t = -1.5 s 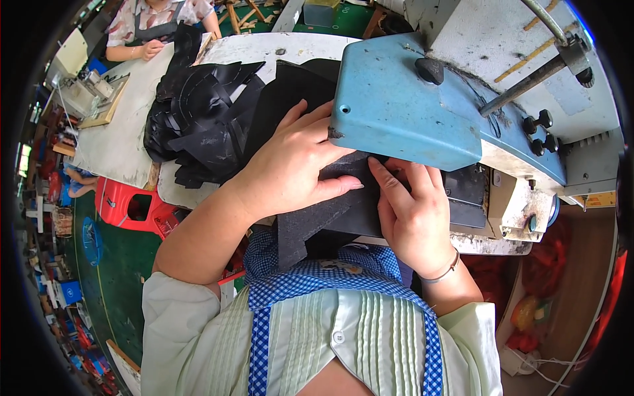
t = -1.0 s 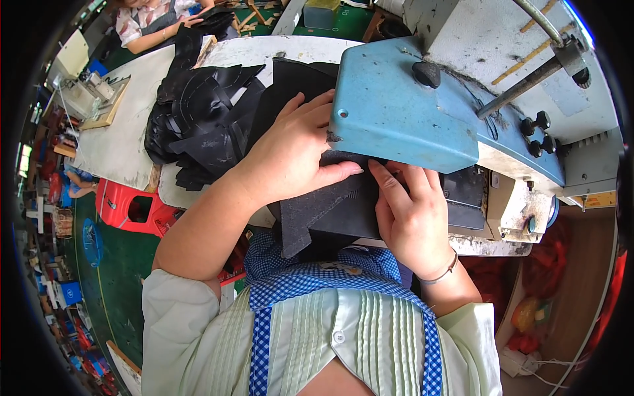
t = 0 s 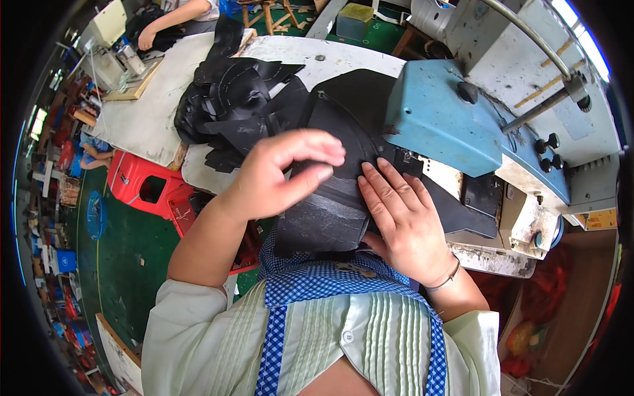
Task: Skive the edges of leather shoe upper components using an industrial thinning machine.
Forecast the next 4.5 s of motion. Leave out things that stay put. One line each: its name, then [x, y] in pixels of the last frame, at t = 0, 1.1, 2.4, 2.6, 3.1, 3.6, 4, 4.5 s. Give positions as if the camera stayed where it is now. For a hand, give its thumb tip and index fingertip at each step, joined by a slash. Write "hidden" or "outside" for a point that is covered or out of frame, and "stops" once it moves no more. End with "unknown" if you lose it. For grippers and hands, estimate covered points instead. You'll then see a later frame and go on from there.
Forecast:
black leather shoe upper piece: [327, 183] [332, 227] hidden hidden hidden hidden hidden hidden
black leather shoe upper piece: hidden [273, 124] [335, 226] [348, 210] [354, 203] [354, 199] [350, 189] [349, 183]
left hand: [322, 172]/[333, 147] [264, 116]/[267, 101] [308, 168]/[321, 163] [355, 203]/[365, 168] [365, 192]/[372, 167] [365, 180]/[375, 157] [365, 163]/[369, 148] [367, 167]/[376, 152]
right hand: [372, 239]/[363, 180] [365, 220]/[356, 208] [397, 228]/[388, 194] [400, 211]/[392, 173] [407, 198]/[394, 169] [416, 200]/[408, 171] [415, 196]/[405, 167] [419, 195]/[406, 167]

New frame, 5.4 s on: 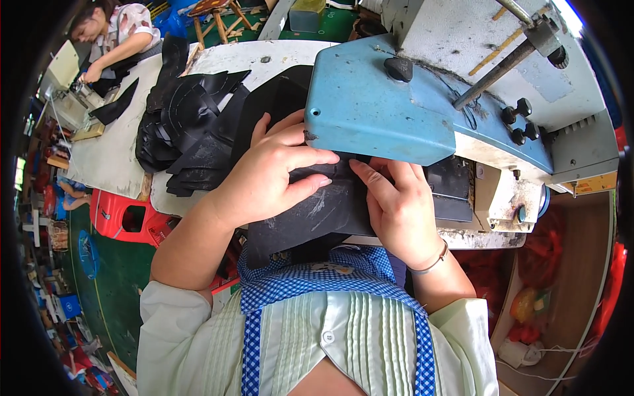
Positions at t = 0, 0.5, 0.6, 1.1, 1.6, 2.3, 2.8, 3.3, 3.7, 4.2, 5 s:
black leather shoe upper piece: [302, 180] [299, 174] [298, 174] [290, 170] [290, 158] [272, 171] [262, 201] [305, 231] [286, 244] hidden hidden
black leather shoe upper piece: hidden hidden hidden hidden hidden hidden hidden [234, 135] [203, 123] [267, 234] [309, 214]
left hand: [321, 187]/[330, 166] [322, 168]/[334, 163] [322, 166]/[334, 160] [333, 174]/[338, 145] [333, 156]/[333, 130] [296, 166]/[299, 140] [221, 162]/[218, 156] [236, 134]/[214, 126] [181, 115]/[172, 110] [246, 206]/[251, 153] [325, 201]/[328, 166]
right hand: [377, 189]/[355, 162] [370, 191]/[356, 164] [369, 190]/[356, 162] [376, 189]/[352, 157] [377, 189]/[353, 156] [377, 187]/[376, 168] [322, 233]/[299, 199] [347, 216]/[340, 202] [334, 248]/[322, 249] [342, 227]/[321, 195] [370, 195]/[350, 173]

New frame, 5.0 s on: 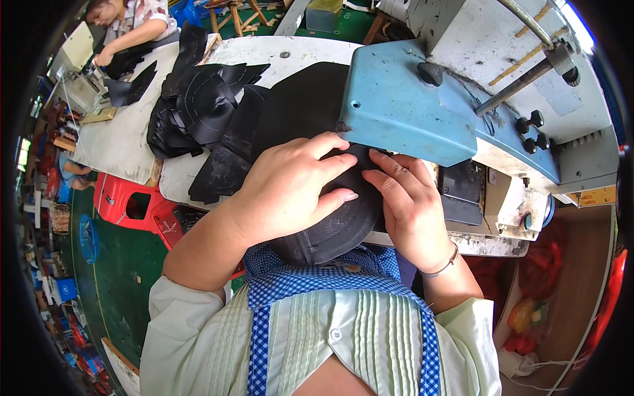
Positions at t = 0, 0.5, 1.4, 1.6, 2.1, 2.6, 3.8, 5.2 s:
black leather shoe upper piece: [327, 208] [328, 202] [318, 188] [314, 184] [309, 176] [316, 176] [313, 159] [284, 232]
left hand: [345, 196]/[350, 162] [341, 188]/[348, 159] [339, 163]/[348, 140] [337, 164]/[348, 143] [332, 182]/[346, 150] [340, 176]/[349, 168] [354, 165]/[360, 126] [205, 140]/[207, 136]
right hand: [388, 194]/[371, 171] [386, 199]/[376, 169] [386, 191]/[372, 167] [387, 189]/[372, 167] [389, 191]/[373, 170] [387, 192]/[376, 168] [390, 188]/[378, 158] [310, 232]/[291, 220]

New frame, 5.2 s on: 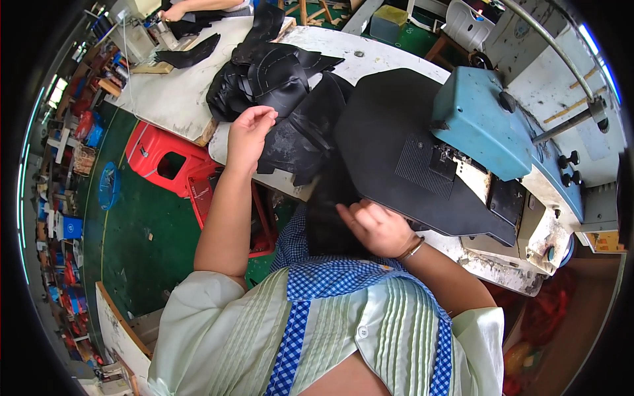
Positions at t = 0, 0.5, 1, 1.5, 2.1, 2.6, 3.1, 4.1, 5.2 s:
black leather shoe upper piece: [337, 216] [363, 220] hidden hidden hidden hidden hidden hidden hidden
black leather shoe upper piece: [302, 129] [295, 105] [370, 199] [377, 209] [384, 205] [388, 192] [387, 179] [380, 167] [384, 161]
left hand: [274, 111]/[274, 109] [272, 93]/[267, 90] [352, 166]/[360, 144] [404, 219]/[411, 179] [412, 207]/[422, 162] [405, 198]/[422, 158] [406, 177]/[423, 142] [405, 174]/[422, 152] [417, 178]/[425, 157]
right hand: [358, 223]/[344, 207] [411, 242]/[405, 231] [432, 208]/[432, 179] [436, 211]/[436, 185] [442, 204]/[441, 183] [444, 206]/[442, 177] [446, 199]/[441, 169] [445, 196]/[441, 167] [450, 198]/[441, 163]

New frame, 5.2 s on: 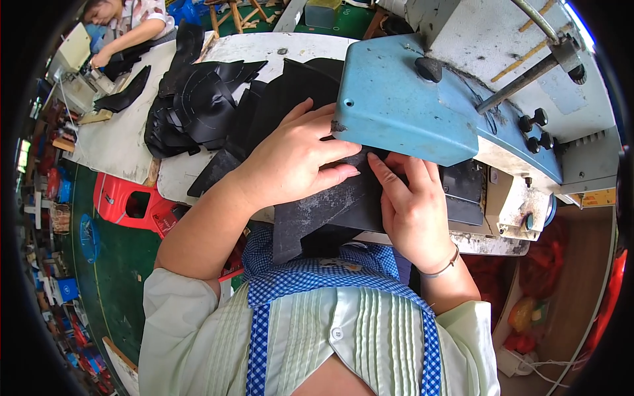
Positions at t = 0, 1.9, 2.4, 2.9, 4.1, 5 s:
black leather shoe upper piece: [309, 168] [312, 224] [296, 237] hidden hidden hidden
black leather shoe upper piece: hidden [250, 139] [199, 126] [291, 245] [322, 195] [308, 181]
left hand: [350, 178]/[353, 152] [246, 136]/[226, 129] [167, 124]/[163, 114] [255, 195]/[258, 176] [339, 196]/[343, 151] [336, 172]/[344, 145]
right hand: [394, 189]/[373, 155] [345, 214]/[334, 205] [347, 240]/[335, 246] [367, 232]/[352, 197] [392, 189]/[375, 168] [392, 187]/[373, 161]

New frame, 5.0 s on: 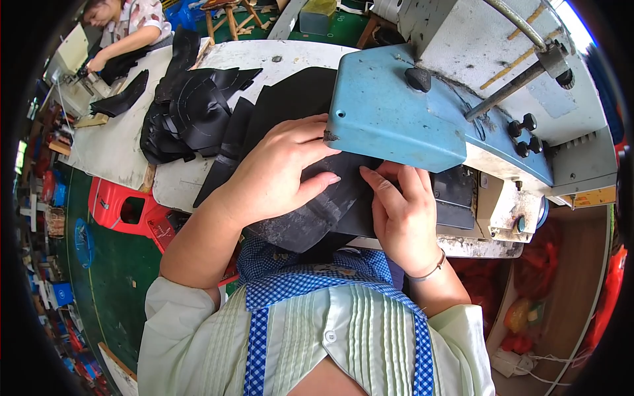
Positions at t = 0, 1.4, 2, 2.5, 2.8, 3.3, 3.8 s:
black leather shoe upper piece: [302, 188] [301, 180] [300, 166] [301, 155] [293, 138] [274, 188] [302, 227]
left hand: [329, 179]/[337, 152] [343, 191]/[343, 168] [343, 181]/[351, 143] [344, 160]/[348, 123] [322, 128]/[321, 97] [271, 219]/[273, 183] [236, 137]/[221, 130]
right hand: [384, 193]/[366, 168] [378, 195]/[369, 168] [377, 194]/[366, 165] [380, 195]/[368, 163] [383, 191]/[374, 172] [333, 242]/[304, 186] [345, 213]/[329, 205]

